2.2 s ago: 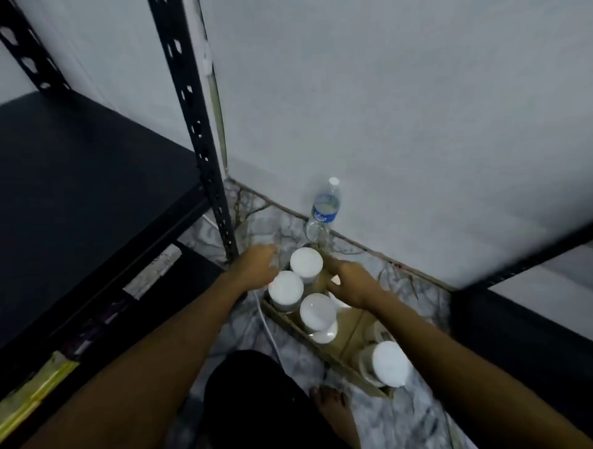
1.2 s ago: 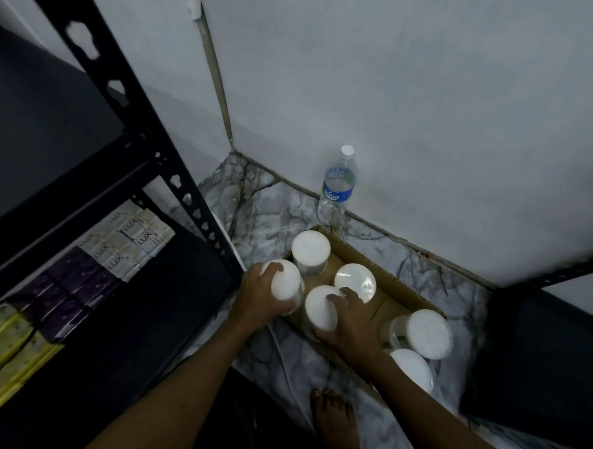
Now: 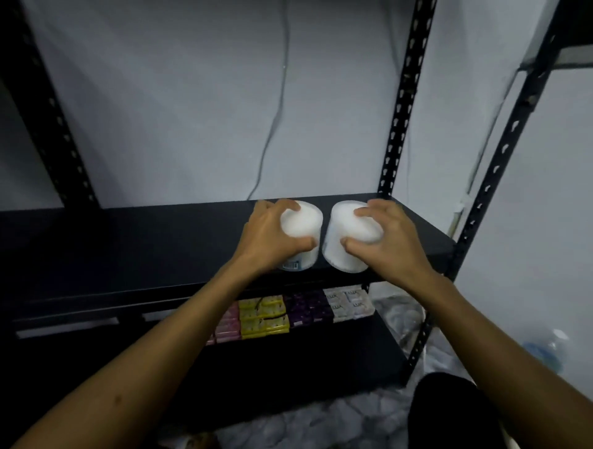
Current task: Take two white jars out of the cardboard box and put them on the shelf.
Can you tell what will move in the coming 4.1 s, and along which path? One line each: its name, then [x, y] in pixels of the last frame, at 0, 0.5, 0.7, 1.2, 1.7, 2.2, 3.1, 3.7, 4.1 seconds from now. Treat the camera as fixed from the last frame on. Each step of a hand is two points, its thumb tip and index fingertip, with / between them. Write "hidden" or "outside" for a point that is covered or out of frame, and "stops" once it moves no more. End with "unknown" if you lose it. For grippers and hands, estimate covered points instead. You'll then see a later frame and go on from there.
white jar: [300, 235] [206, 238] [172, 228] [152, 206] [153, 197] [144, 192] stops
white jar: [350, 236] [244, 231] [213, 225] [185, 202] [182, 195] [184, 189] stops
white jar: [497, 390] [497, 390] [497, 390] [497, 390] [497, 390] [497, 390] [497, 390] [497, 393] [478, 374]
white jar: outside outside outside outside outside outside outside outside [535, 425]
left hand: [313, 241]/[300, 207] [218, 239]/[201, 214] [185, 229]/[168, 208] [160, 206]/[148, 189] [147, 195]/[149, 176] [304, 223]/[312, 213] [487, 398]/[494, 392] [498, 407]/[506, 393] [487, 386]/[485, 370]
right hand: [344, 244]/[354, 215] [233, 233]/[243, 209] [201, 225]/[211, 205] [175, 199]/[186, 188] [183, 199]/[184, 170] [323, 226]/[322, 207] outside/[553, 438] [510, 445]/[545, 443] [511, 424]/[547, 422]

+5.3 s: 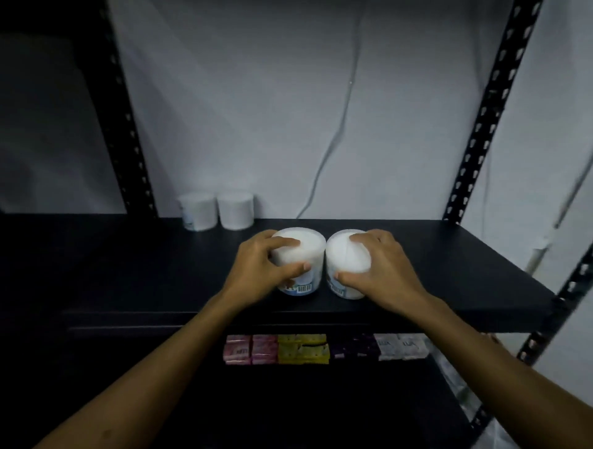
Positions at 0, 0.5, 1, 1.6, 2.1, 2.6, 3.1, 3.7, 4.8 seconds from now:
white jar: [298, 261] [193, 233] [191, 220] stops
white jar: [348, 264] [236, 233] [228, 224] [233, 220] stops
white jar: outside outside outside outside outside outside outside outside [527, 414]
left hand: [308, 268]/[300, 244] [197, 238]/[193, 220] [202, 230]/[190, 212] [257, 247]/[252, 227] [479, 332]/[473, 309] outside outside outside [543, 444]/[529, 388]
right hand: [337, 275]/[351, 237] [227, 235]/[242, 211] [215, 228]/[235, 205] [323, 255]/[331, 230] [573, 391]/[568, 357] outside outside outside outside

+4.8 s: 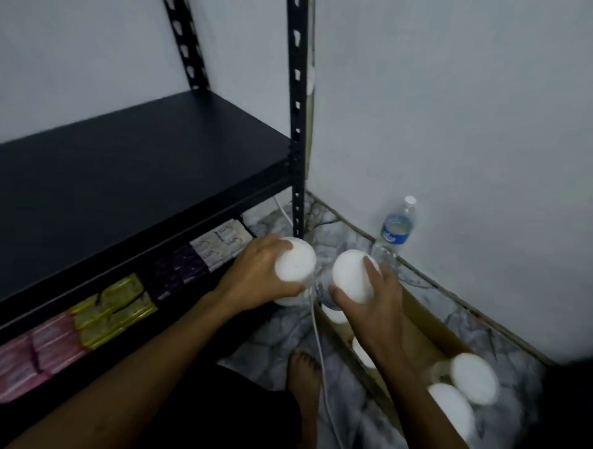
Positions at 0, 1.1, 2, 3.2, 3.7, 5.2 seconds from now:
white jar: [296, 268] outside outside hidden hidden hidden
white jar: [351, 277] outside outside hidden hidden hidden
white jar: [334, 313] [334, 313] [334, 313] [334, 313] [347, 308] [329, 273]
white jar: [362, 354] [362, 354] [362, 354] [362, 354] [369, 349] [375, 314]
left hand: [304, 289]/[292, 244] outside outside [362, 276]/[365, 263] [359, 314]/[351, 293] [342, 298]/[323, 247]
right hand: [331, 290]/[365, 259] outside outside [424, 337]/[430, 318] [372, 338]/[386, 331] [364, 317]/[396, 293]

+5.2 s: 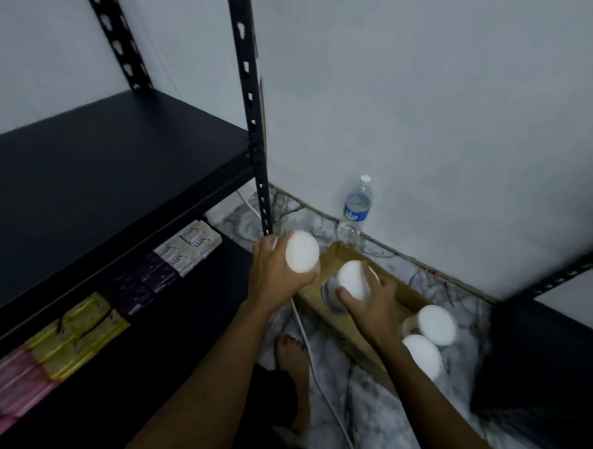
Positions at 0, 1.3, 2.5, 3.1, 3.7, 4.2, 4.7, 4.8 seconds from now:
white jar: [301, 255] outside outside outside stops
white jar: [347, 285] outside outside outside stops
left hand: [316, 276]/[292, 231] outside outside outside [272, 200]/[269, 201] [409, 283]/[406, 285] [417, 407]/[419, 358] [420, 393]/[421, 355]
right hand: [338, 288]/[363, 263] outside outside outside [344, 227]/[346, 209] [442, 302]/[447, 292] [425, 316]/[442, 307] [425, 314]/[441, 304]

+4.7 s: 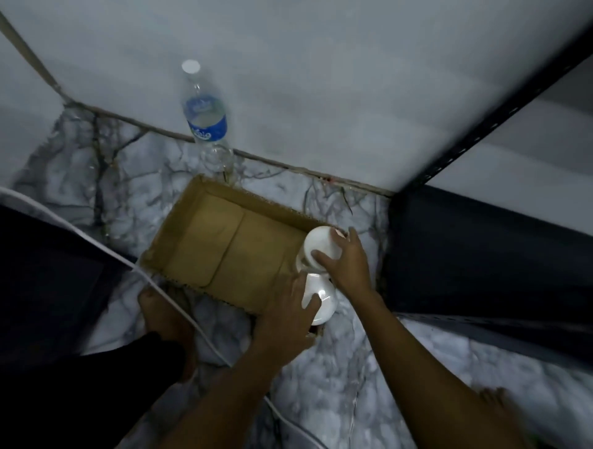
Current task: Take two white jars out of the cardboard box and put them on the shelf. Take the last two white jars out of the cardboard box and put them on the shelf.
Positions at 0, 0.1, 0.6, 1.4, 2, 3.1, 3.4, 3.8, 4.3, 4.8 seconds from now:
white jar: [316, 298] [315, 298] [247, 285] hidden hidden hidden hidden hidden hidden hidden
left hand: [315, 358]/[312, 301] [317, 340]/[315, 298] [271, 309]/[249, 278] unknown
right hand: [312, 253]/[332, 231] [313, 249]/[331, 228] [298, 262]/[331, 231] unknown

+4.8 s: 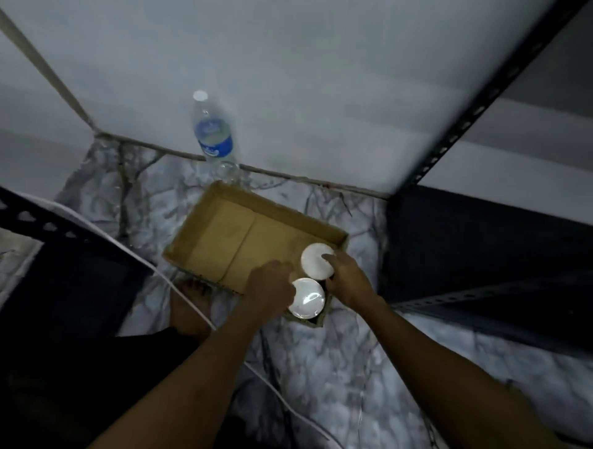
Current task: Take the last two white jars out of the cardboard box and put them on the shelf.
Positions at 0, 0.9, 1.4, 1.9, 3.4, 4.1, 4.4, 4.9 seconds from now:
white jar: [306, 298] [296, 285] [268, 265] [168, 262] hidden hidden hidden hidden
white jar: [318, 261] [314, 260] [305, 262] [224, 259] hidden hidden hidden hidden
left hand: [293, 286]/[289, 269] [312, 303]/[287, 265] [284, 285]/[256, 245] [189, 284]/[147, 244] unknown
right hand: [325, 282]/[324, 256] [308, 278]/[312, 248] [293, 276]/[308, 247] [200, 283]/[231, 238] unknown

